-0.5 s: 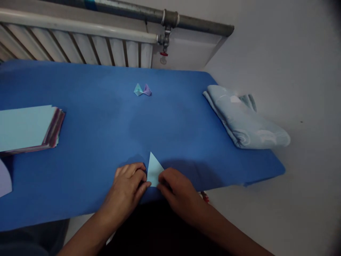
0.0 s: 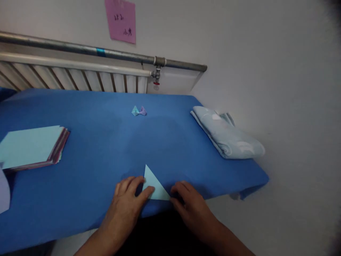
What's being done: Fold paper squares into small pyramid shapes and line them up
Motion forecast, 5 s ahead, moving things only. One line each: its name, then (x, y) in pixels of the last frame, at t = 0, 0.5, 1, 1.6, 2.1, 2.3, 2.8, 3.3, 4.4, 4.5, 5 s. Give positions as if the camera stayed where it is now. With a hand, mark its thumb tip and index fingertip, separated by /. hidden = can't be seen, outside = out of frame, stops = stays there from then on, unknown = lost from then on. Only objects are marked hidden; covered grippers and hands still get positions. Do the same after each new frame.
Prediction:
light blue folded paper: (154, 186) (151, 184) (150, 178) (150, 193) (147, 211) (147, 212) (149, 244) (147, 253) (154, 234) (154, 232) (151, 248)
left hand: (140, 192)/(153, 187) (154, 215)/(157, 197) (164, 217)/(169, 193) (134, 216)/(135, 213) (142, 218)/(140, 216) (137, 220)/(139, 218) (143, 239)/(150, 232) (145, 244)/(151, 236) (140, 235)/(143, 235) (140, 234)/(142, 235) (141, 234)/(146, 233)
right hand: (175, 196)/(171, 196) (168, 209)/(159, 195) (169, 208)/(160, 195) (168, 207)/(158, 203) (170, 243)/(162, 239) (182, 211)/(170, 209) outside/(149, 239) outside/(146, 246) (160, 231)/(145, 218) (158, 230)/(145, 219) (158, 234)/(148, 228)

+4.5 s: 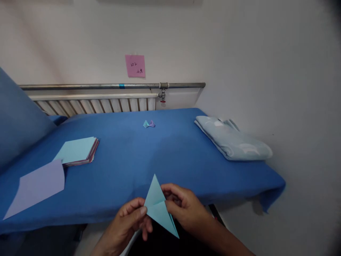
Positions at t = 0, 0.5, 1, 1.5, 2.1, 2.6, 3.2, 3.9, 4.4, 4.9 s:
light blue folded paper: (159, 206) (156, 215) (154, 215) (153, 212) (153, 214) (155, 219) (158, 215) (156, 219) stops
left hand: (149, 205)/(151, 210) (149, 208)/(154, 212) (149, 208)/(153, 210) (149, 207)/(155, 212) (150, 206)/(155, 213) (149, 205)/(152, 214) (154, 209)/(159, 200) (153, 205)/(159, 201) (154, 207)/(159, 200) (158, 208)/(161, 201)
right hand: (161, 202)/(152, 194) (160, 198)/(154, 199) (154, 204)/(150, 201) (154, 209)/(150, 206) (154, 210)/(152, 203) (155, 212)/(153, 200) (155, 211)/(152, 200) (158, 213)/(153, 199) (159, 215)/(153, 201) (156, 218)/(152, 202)

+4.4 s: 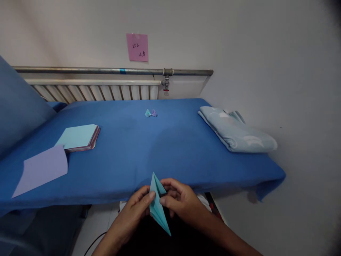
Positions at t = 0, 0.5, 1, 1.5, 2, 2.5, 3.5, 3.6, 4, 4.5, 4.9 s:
light blue folded paper: (158, 203) (158, 202) (158, 203) (157, 204) (158, 204) (159, 201) (159, 198) (158, 198) (158, 196) (163, 193) (166, 194)
left hand: (155, 192)/(160, 186) (160, 193)/(162, 187) (157, 192)/(158, 188) (157, 191)/(161, 193) (157, 190)/(161, 191) (159, 192)/(162, 190) (160, 191)/(163, 190) (159, 191)/(162, 190) (159, 190)/(162, 187) (154, 186)/(158, 182) (154, 188)/(153, 194)
right hand: (160, 199)/(155, 187) (157, 202)/(153, 187) (156, 204)/(154, 186) (157, 201)/(155, 187) (158, 198)/(156, 183) (160, 201)/(158, 177) (163, 197)/(161, 198) (163, 195)/(163, 199) (162, 196)/(163, 197) (160, 187)/(159, 189) (158, 191)/(159, 186)

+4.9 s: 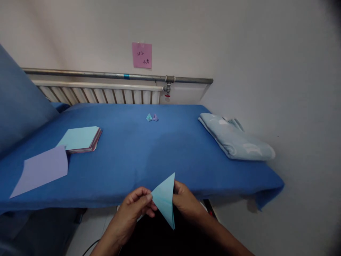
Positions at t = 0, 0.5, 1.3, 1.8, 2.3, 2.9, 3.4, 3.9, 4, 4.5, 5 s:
light blue folded paper: (165, 199) (168, 199) (172, 201) (161, 184) (158, 184) (155, 184) (156, 188) (157, 188) (156, 187) (155, 190) (157, 190)
left hand: (154, 192)/(153, 199) (158, 189)/(156, 200) (162, 192)/(161, 202) (162, 187)/(155, 173) (153, 186)/(153, 172) (148, 185)/(152, 172) (145, 184)/(153, 174) (151, 183)/(153, 172) (152, 183)/(152, 172) (154, 185)/(155, 176) (150, 188)/(151, 174)
right hand: (158, 196)/(159, 190) (158, 194)/(161, 196) (159, 195)/(161, 189) (162, 180)/(158, 183) (163, 182)/(155, 177) (163, 185)/(154, 180) (162, 184)/(151, 175) (163, 180)/(155, 176) (164, 180)/(155, 175) (164, 182)/(155, 179) (167, 183)/(159, 182)

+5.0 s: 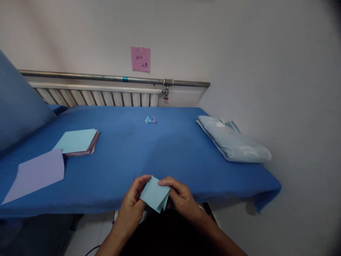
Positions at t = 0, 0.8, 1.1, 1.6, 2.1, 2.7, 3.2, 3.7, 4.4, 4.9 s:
light blue folded paper: (156, 194) (154, 194) (155, 197) (157, 195) (154, 196) (156, 196) (158, 201) (159, 208) (166, 205) (155, 195)
left hand: (149, 192)/(149, 178) (152, 194)/(152, 177) (151, 196)/(158, 181) (145, 183)/(153, 178) (153, 192)/(150, 179) (154, 198)/(155, 180) (154, 201)/(158, 181) (156, 202)/(161, 183) (155, 200)/(162, 191) (152, 189)/(156, 182)
right hand: (165, 187)/(158, 185) (163, 193)/(158, 184) (166, 190)/(160, 192) (168, 189)/(163, 193) (169, 187)/(162, 181) (164, 192)/(164, 196) (161, 193)/(162, 196) (158, 195)/(158, 198) (164, 185)/(165, 188) (165, 178)/(164, 176)

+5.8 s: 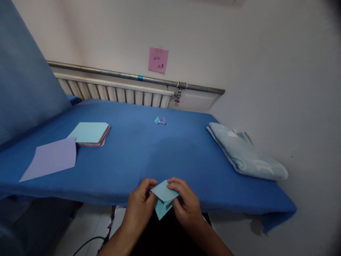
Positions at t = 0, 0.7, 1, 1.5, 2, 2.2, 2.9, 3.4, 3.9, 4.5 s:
light blue folded paper: (164, 198) (165, 197) (161, 204) (156, 190) (157, 190) (159, 194) (165, 201) (167, 214) (168, 216) (167, 206)
left hand: (156, 188)/(159, 186) (156, 191)/(159, 182) (163, 192)/(161, 190) (154, 181)/(154, 181) (154, 184)/(151, 178) (154, 188)/(153, 181) (159, 197)/(158, 188) (151, 193)/(153, 190) (149, 199)/(154, 199) (153, 196)/(156, 193)
right hand: (174, 192)/(166, 187) (179, 197)/(167, 195) (171, 204)/(160, 201) (171, 197)/(168, 199) (167, 202)/(162, 201) (175, 200)/(172, 201) (180, 203)/(174, 200) (180, 203)/(169, 202) (181, 206)/(172, 201) (177, 198)/(171, 201)

